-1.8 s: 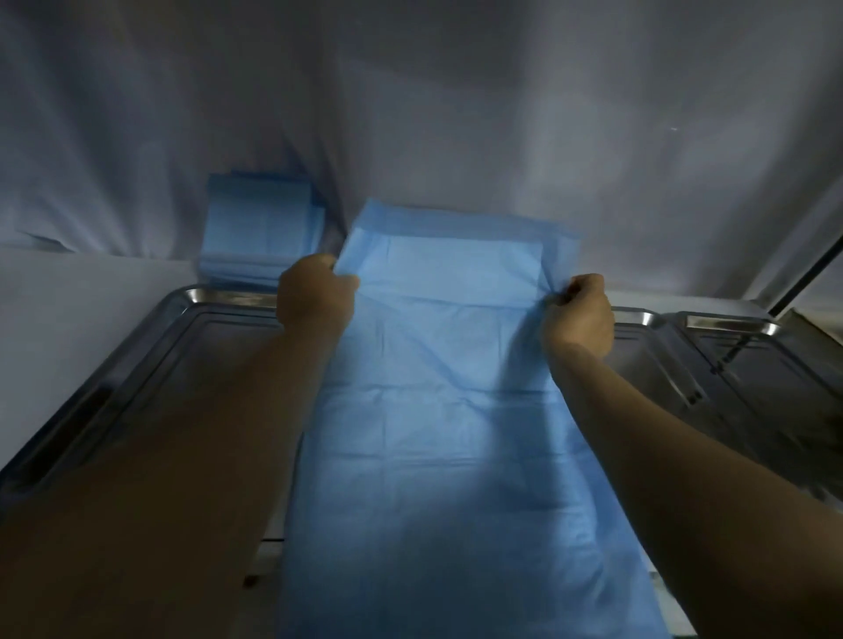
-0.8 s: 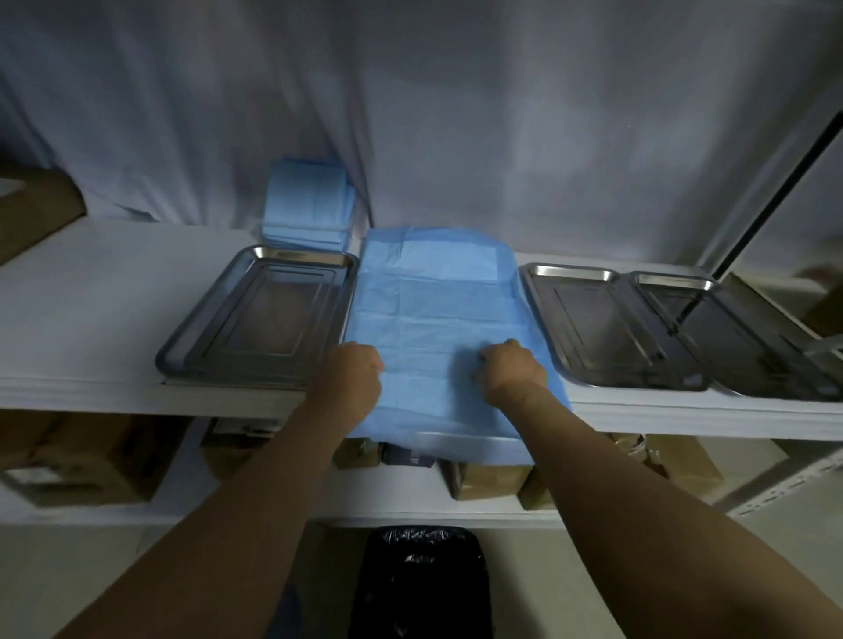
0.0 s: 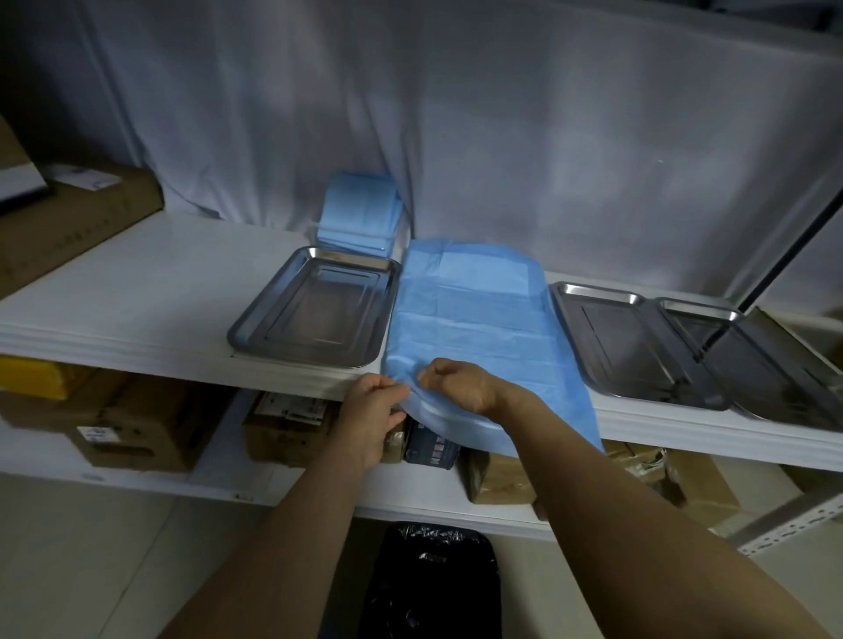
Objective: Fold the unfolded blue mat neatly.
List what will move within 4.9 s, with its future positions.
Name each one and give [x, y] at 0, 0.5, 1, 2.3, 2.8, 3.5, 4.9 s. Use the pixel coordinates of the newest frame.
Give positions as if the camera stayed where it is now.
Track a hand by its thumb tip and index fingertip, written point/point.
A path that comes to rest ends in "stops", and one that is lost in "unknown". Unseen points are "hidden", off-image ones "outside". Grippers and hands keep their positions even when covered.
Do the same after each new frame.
blue mat: [482, 337] [479, 335] [479, 346] [482, 355] [485, 346] [504, 339] [471, 342]
left hand: [406, 390]/[400, 387] [401, 394]/[388, 374] [383, 396]/[381, 397] [393, 418]/[385, 407] [371, 400]/[382, 356] [412, 297]/[402, 301] [405, 287]/[402, 283]
right hand: [415, 370]/[417, 376] [422, 397]/[428, 385] [435, 414]/[435, 418] [570, 431]/[572, 442] [593, 429]/[591, 399] [619, 334]/[624, 338] [540, 311]/[550, 307]

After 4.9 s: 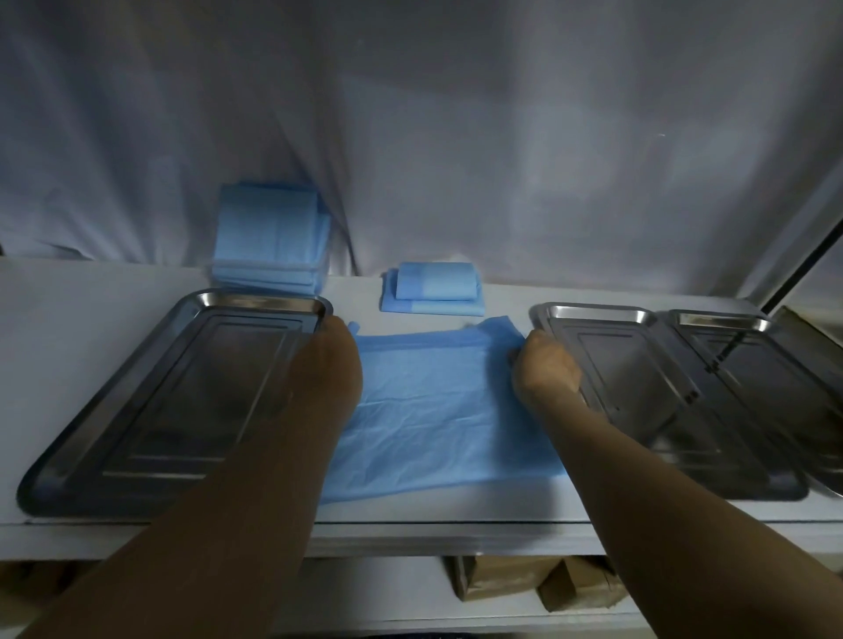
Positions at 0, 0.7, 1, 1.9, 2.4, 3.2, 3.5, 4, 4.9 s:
blue mat: [435, 411] [445, 400] [439, 416] [441, 461] [437, 435] [445, 418] [446, 418] [454, 420] [444, 429]
left hand: [332, 346]/[329, 338] [400, 413]/[392, 375] [394, 417]/[383, 379] [360, 530]/[371, 501] [322, 414]/[314, 415] [323, 388]/[321, 373] [381, 412]/[378, 373] [409, 421]/[402, 375] [387, 461]/[378, 424]
right hand: [526, 354]/[537, 345] [408, 418]/[406, 390] [483, 438]/[493, 394] [530, 525]/[490, 477] [559, 449]/[560, 436] [551, 386]/[559, 374] [550, 392]/[552, 370] [420, 423]/[426, 383] [430, 527]/[418, 451]

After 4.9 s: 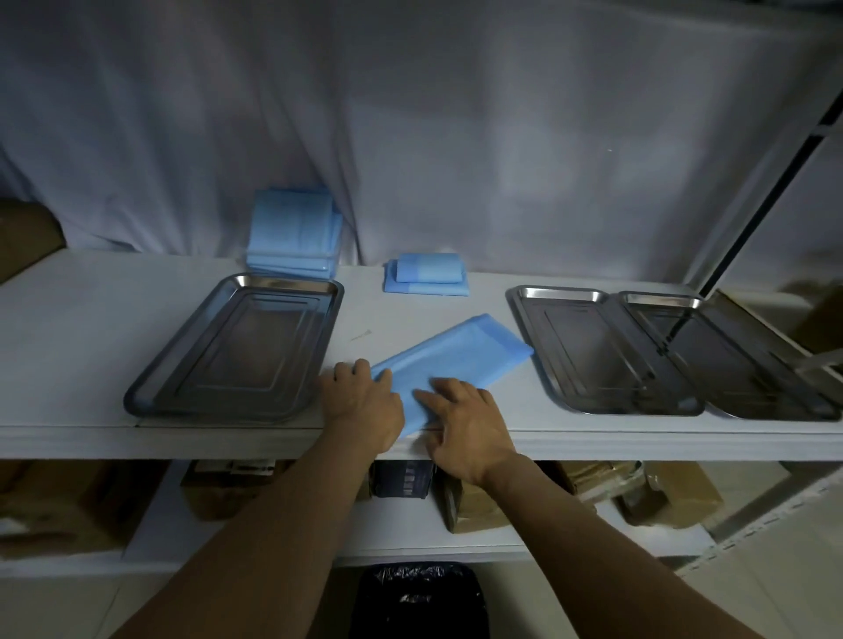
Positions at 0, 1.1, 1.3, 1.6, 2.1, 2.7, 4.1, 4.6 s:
blue mat: [435, 366] [456, 367] [445, 363] [435, 368] [437, 367] [424, 375] [442, 399] [432, 394]
left hand: [393, 388]/[385, 367] [426, 388]/[420, 386] [413, 358]/[407, 394] [412, 364]/[402, 382] [420, 358]/[419, 339] [437, 372]/[424, 331] [408, 379]/[393, 387] [399, 372]/[387, 367]
right hand: [425, 431]/[415, 383] [470, 373]/[481, 386] [473, 356]/[483, 377] [466, 350]/[480, 375] [461, 347]/[471, 363] [418, 350]/[419, 330] [464, 395]/[482, 404] [451, 374]/[467, 391]

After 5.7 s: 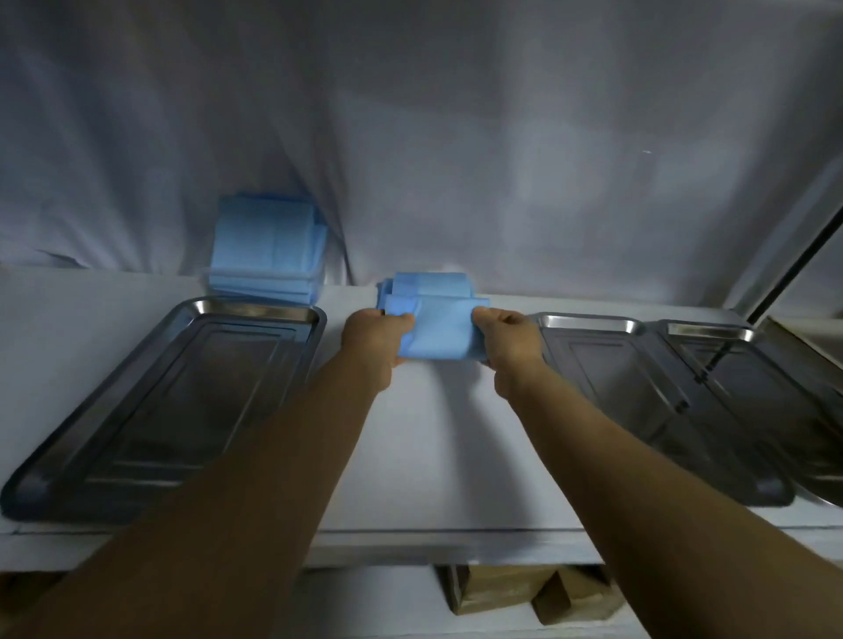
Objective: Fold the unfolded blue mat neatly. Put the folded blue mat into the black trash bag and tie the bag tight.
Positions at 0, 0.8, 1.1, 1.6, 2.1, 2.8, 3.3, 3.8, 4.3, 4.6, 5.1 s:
blue mat: [437, 327] [430, 286] [429, 291] [444, 333] [465, 469] outside outside outside outside stops
small stack of folded blue mats: [429, 286] [429, 286] [432, 307] [454, 362] outside outside outside outside hidden hidden hidden
left hand: [412, 316]/[411, 316] [410, 275]/[376, 278] [411, 285]/[388, 294] [394, 313]/[384, 333] [361, 490]/[367, 505] outside outside outside outside outside outside
right hand: [472, 311]/[476, 322] [448, 270]/[471, 287] [434, 275]/[452, 298] [457, 323]/[477, 338] [497, 466]/[519, 466] outside outside outside outside outside outside

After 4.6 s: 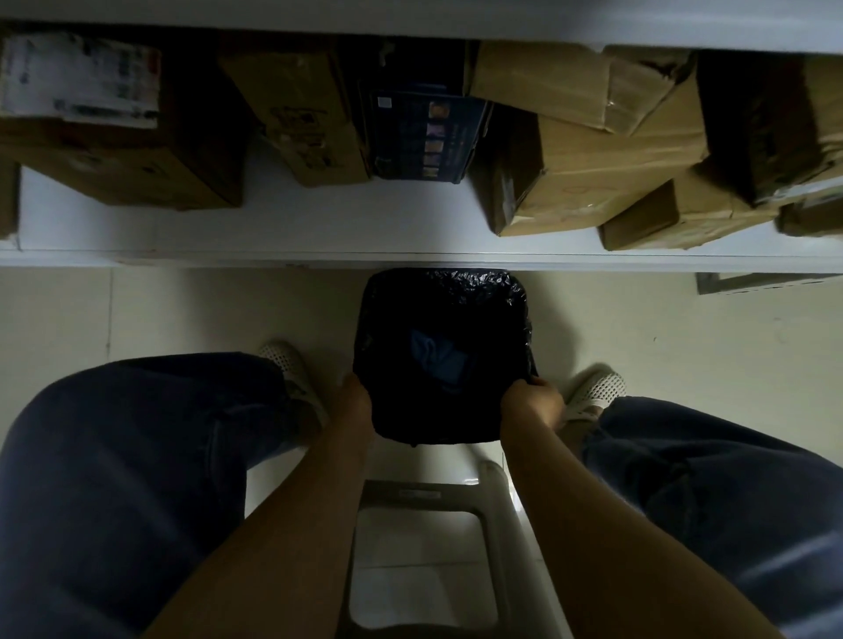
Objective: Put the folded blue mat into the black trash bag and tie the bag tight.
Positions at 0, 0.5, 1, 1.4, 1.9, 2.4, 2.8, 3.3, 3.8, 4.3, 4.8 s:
black drawstring trash bag: [443, 356] [440, 354] [446, 363] [443, 360] [453, 366] [461, 365] [456, 365] [449, 378] [445, 391] [397, 402] [381, 394]
left hand: [366, 371]/[375, 383] [320, 392]/[320, 396] [384, 348]/[383, 364] [353, 286]/[353, 284] [453, 298]/[451, 286] [415, 308]/[411, 309] [386, 333]/[370, 333] [350, 356]/[362, 346] [429, 392]/[413, 328] [498, 411]/[499, 406] [462, 406]/[462, 427]
right hand: [522, 388]/[518, 376] [514, 391]/[510, 385] [519, 402]/[510, 399] [517, 383]/[513, 377] [520, 388]/[503, 385] [536, 375]/[530, 365] [539, 360]/[542, 362] [539, 369]/[536, 356] [504, 414]/[504, 393] [530, 407]/[523, 377] [615, 372]/[613, 328]

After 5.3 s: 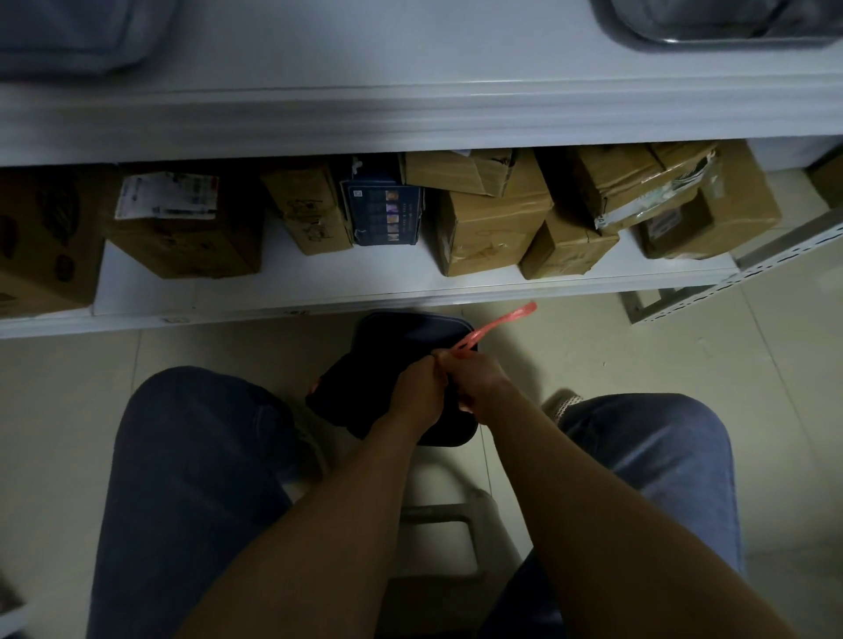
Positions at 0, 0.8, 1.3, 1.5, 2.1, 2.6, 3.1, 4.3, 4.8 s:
black drawstring trash bag: [373, 391] [416, 392] [415, 377] [408, 380] [390, 388] [397, 391] [401, 381] [424, 400] [420, 398]
left hand: [441, 366]/[446, 378] [360, 416]/[361, 421] [365, 360]/[370, 365] [370, 353]/[375, 361] [337, 326]/[353, 323] [379, 361]/[365, 375] [390, 352]/[389, 363] [429, 354]/[444, 344] [418, 347]/[431, 356]
right hand: [431, 358]/[433, 366] [488, 355]/[477, 349] [460, 363]/[461, 364] [395, 377]/[395, 334] [388, 367]/[393, 359] [400, 375]/[399, 363] [415, 407]/[433, 332] [408, 337]/[413, 349] [420, 355]/[401, 333]

